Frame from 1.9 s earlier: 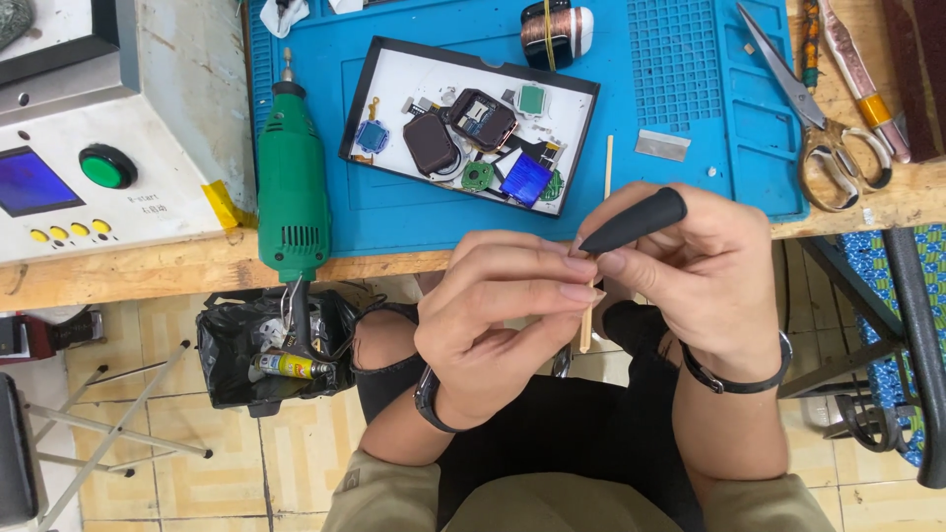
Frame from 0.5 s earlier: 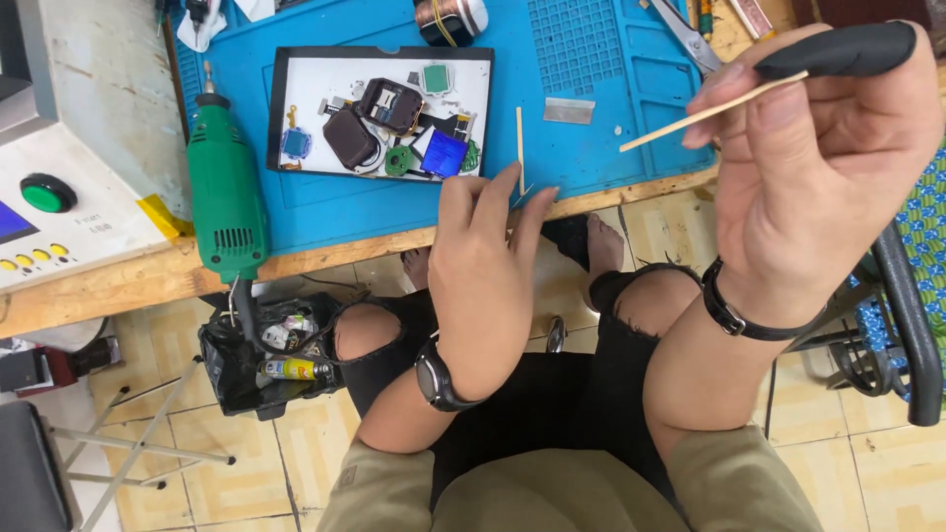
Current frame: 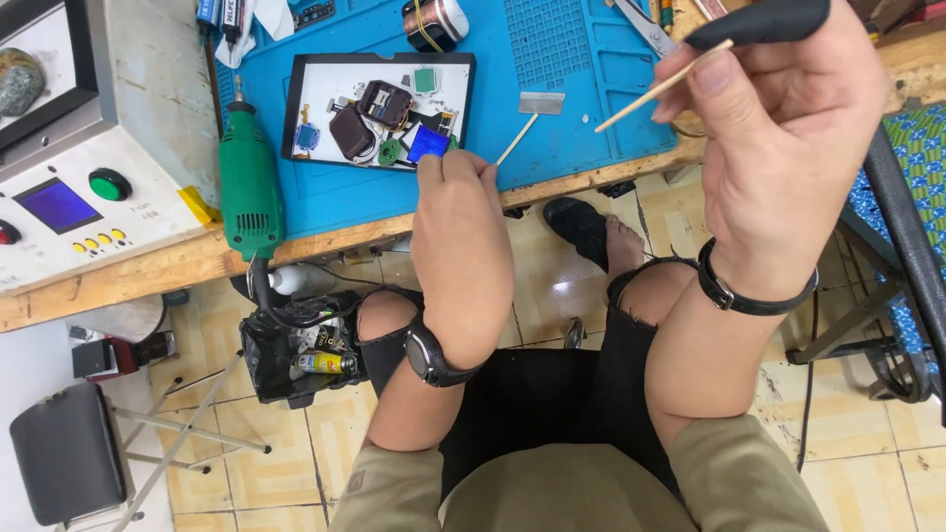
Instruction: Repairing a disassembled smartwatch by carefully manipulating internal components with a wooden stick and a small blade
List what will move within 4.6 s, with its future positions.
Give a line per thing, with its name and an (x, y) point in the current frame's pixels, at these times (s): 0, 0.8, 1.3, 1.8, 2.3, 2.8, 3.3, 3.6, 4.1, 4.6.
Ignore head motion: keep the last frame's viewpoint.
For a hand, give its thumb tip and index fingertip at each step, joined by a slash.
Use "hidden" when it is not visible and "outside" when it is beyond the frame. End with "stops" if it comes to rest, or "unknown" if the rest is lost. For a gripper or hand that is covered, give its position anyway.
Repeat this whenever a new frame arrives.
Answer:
flat wooden stick: (664, 86) (618, 84) (590, 99) (576, 127) (586, 154) (458, 199) (429, 234) (422, 238) (421, 231) (380, 198)
thin wooden stick: (516, 140) (349, 339) hidden hidden hidden hidden hidden hidden hidden hidden
left hand: (493, 174)/(478, 176) (332, 360)/(340, 357) (299, 367)/(298, 390) (425, 337)/(431, 338) (451, 470)/(482, 432) (419, 239)/(392, 223) (399, 254)/(383, 237) (387, 250)/(376, 241) (390, 236)/(378, 231) (395, 194)/(375, 184)
right hand: (703, 50)/(712, 30) (650, 47)/(643, 24) (618, 56)/(617, 48) (611, 92)/(614, 77) (634, 128)/(630, 113) (490, 185)/(521, 180) (469, 200)/(492, 194) (448, 187)/(457, 197) (436, 187)/(441, 199) (552, 63)/(568, 68)

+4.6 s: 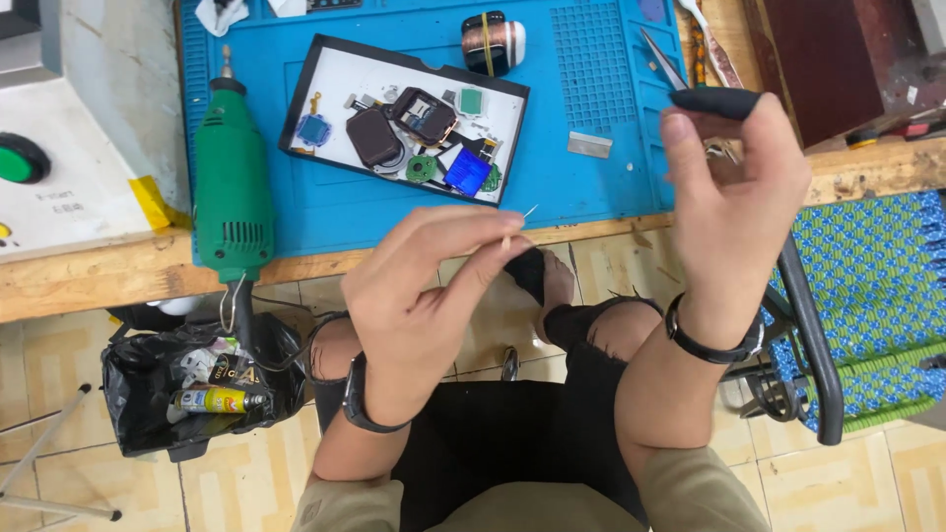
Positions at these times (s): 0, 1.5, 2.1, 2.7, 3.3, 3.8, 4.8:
flat wooden stick: (507, 242) (560, 202) (584, 187) (585, 188) (584, 201) stops
small metal razor blade: (590, 145) (586, 148) (613, 178) (619, 223) (596, 246) (598, 243) (598, 238)
left hand: (520, 239)/(513, 227) (557, 206)/(569, 195) (561, 191)/(588, 175) (551, 182)/(584, 170) stops
right hand: (656, 123)/(668, 130) (593, 153)/(638, 160) (616, 162)/(617, 163) (642, 185)/(626, 198) (675, 201)/(612, 227) stops

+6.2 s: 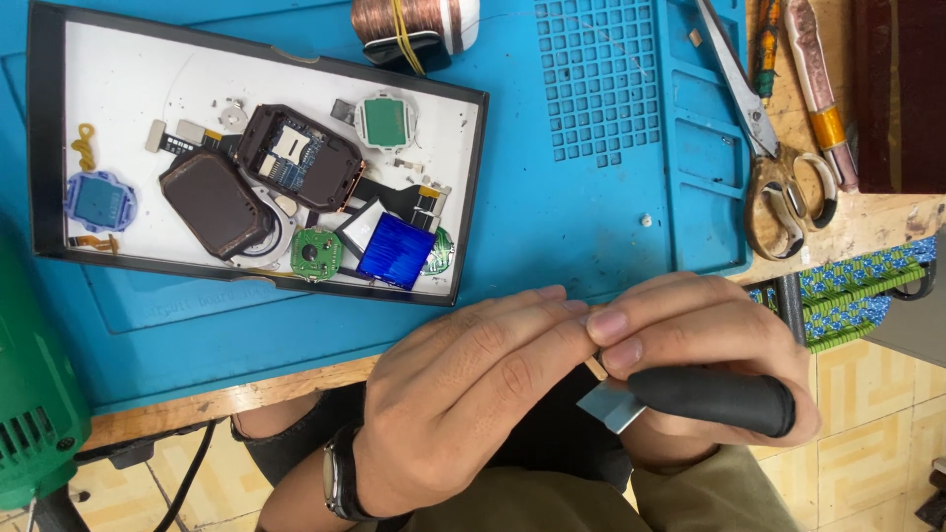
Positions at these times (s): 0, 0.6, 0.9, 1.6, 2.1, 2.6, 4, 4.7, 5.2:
flat wooden stick: (594, 365) (596, 362) (596, 360) (594, 355) (585, 335) (606, 332) (614, 332) (608, 336) (598, 334)
small metal razor blade: (612, 405) (614, 402) (614, 400) (608, 389) (605, 366) (616, 367) (614, 356) (607, 353) (626, 395)
left hand: (557, 366)/(597, 319) (559, 362)/(595, 317) (562, 362)/(596, 316) (562, 350)/(593, 311) (577, 362)/(566, 317) (585, 383)/(594, 341) (591, 352)/(598, 335) (580, 349)/(588, 336) (608, 372)/(604, 357)
right hand: (672, 387)/(630, 353) (670, 388)/(628, 350) (680, 389)/(629, 353) (658, 368)/(635, 348) (632, 367)/(649, 330) (640, 376)/(681, 340) (649, 358)/(647, 321) (647, 345)/(644, 322) (744, 370)/(638, 346)

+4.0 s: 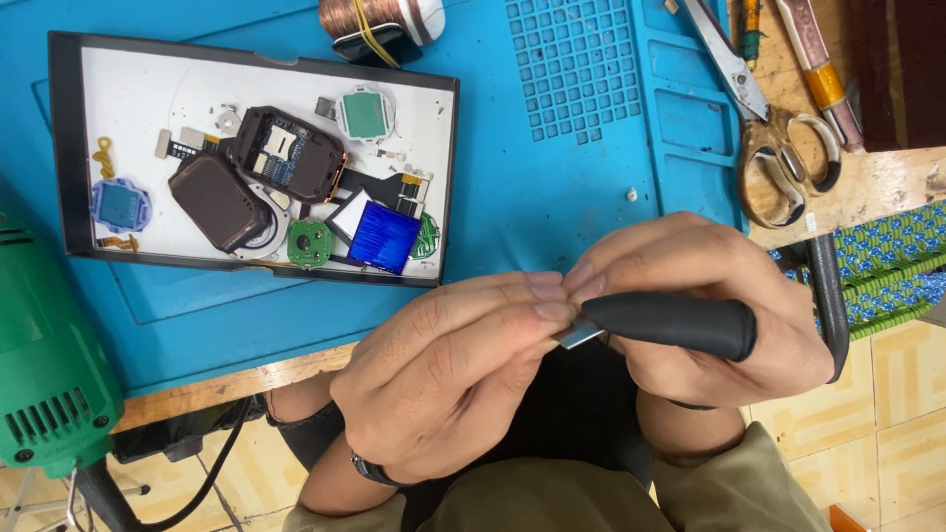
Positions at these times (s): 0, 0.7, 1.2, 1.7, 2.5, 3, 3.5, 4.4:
flat wooden stick: (573, 307) (567, 311) (558, 310) (556, 292) (558, 305) (558, 297) (559, 299) (565, 306)
small metal razor blade: (579, 332) (570, 329) (588, 369) (591, 379) (587, 388) (586, 378) (586, 379) (587, 387)
left hand: (548, 328)/(551, 310) (537, 324)/(542, 311) (566, 346)/(557, 330) (538, 347)/(558, 319) (540, 330)/(563, 289) (540, 324)/(565, 291) (548, 322)/(564, 290) (546, 318)/(568, 290)
right hand: (611, 332)/(613, 297) (607, 320)/(606, 298) (698, 339)/(606, 322) (645, 355)/(615, 324) (661, 360)/(604, 341) (730, 327)/(601, 337) (729, 332)/(603, 337) (648, 368)/(608, 334)

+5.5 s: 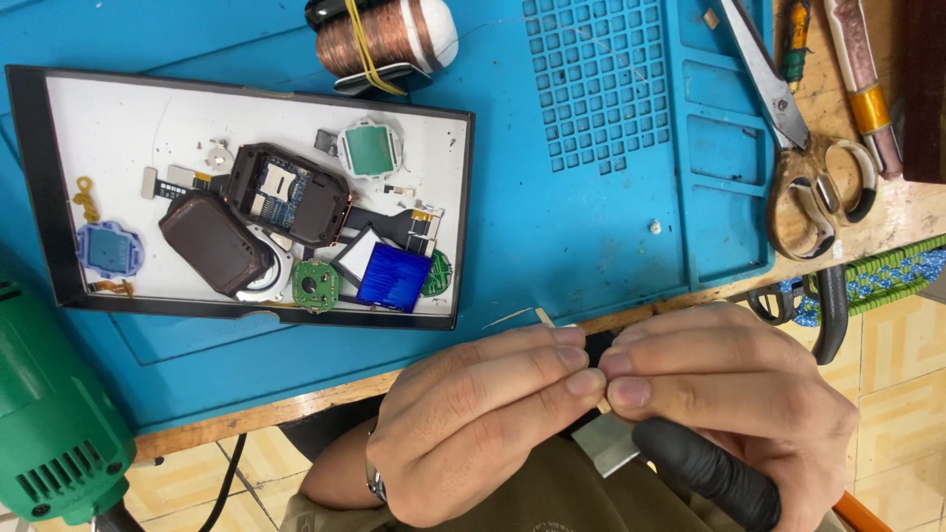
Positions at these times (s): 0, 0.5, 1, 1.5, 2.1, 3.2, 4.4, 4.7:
flat wooden stick: (591, 377) (594, 379) (599, 381) (599, 383) (611, 378) (594, 380) (603, 368) (602, 360)
small metal razor blade: (608, 442) (610, 442) (609, 442) (608, 410) (614, 401) (615, 444) (615, 404) (612, 385)
left hand: (587, 399)/(595, 369) (586, 403)/(597, 371) (586, 405)/(599, 370) (575, 408)/(576, 376) (586, 415)/(590, 397) (575, 456)/(595, 412) (597, 413)/(587, 391) (575, 401)/(575, 390)
right hand: (642, 426)/(640, 392) (648, 434)/(638, 393) (636, 423)/(638, 391) (722, 437)/(649, 359) (686, 447)/(670, 387) (699, 451)/(645, 400) (640, 398)/(631, 352) (633, 386)/(610, 346)

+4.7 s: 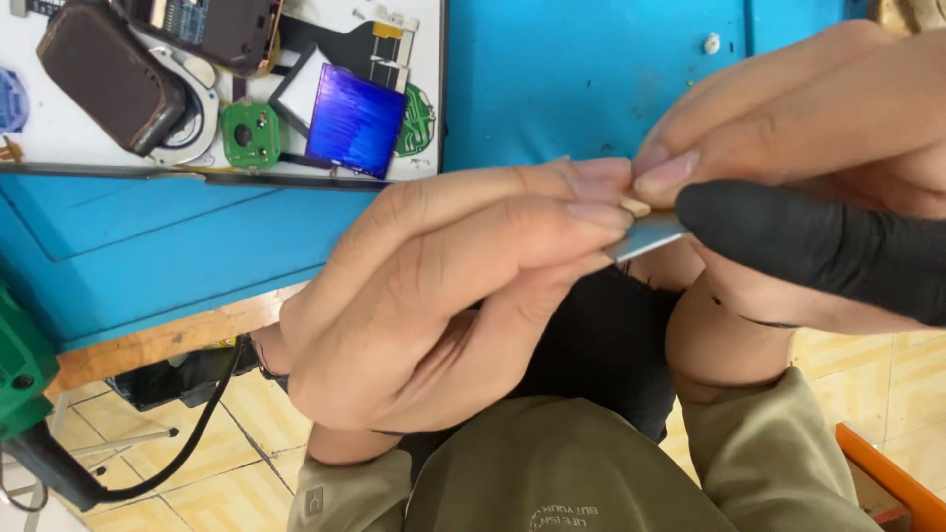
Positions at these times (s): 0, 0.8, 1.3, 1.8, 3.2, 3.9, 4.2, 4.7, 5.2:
flat wooden stick: (631, 204) (632, 187) (624, 175) (620, 172) (635, 168) (624, 173) (620, 171) (615, 165) (611, 162)
small metal razor blade: (646, 238) (631, 215) (618, 203) (618, 197) (617, 189) (611, 189) (607, 187) (607, 179) (597, 180)
left hand: (594, 232)/(593, 209) (578, 198)/(586, 194) (581, 198)/(581, 183) (568, 197)/(571, 184) (563, 190)/(578, 178) (570, 192)/(576, 182) (572, 191)/(570, 182) (566, 190)/(567, 175) (566, 186)/(558, 174)
right hand: (671, 262)/(638, 211) (670, 234)/(631, 184) (646, 228)/(623, 199) (664, 227)/(621, 192) unknown

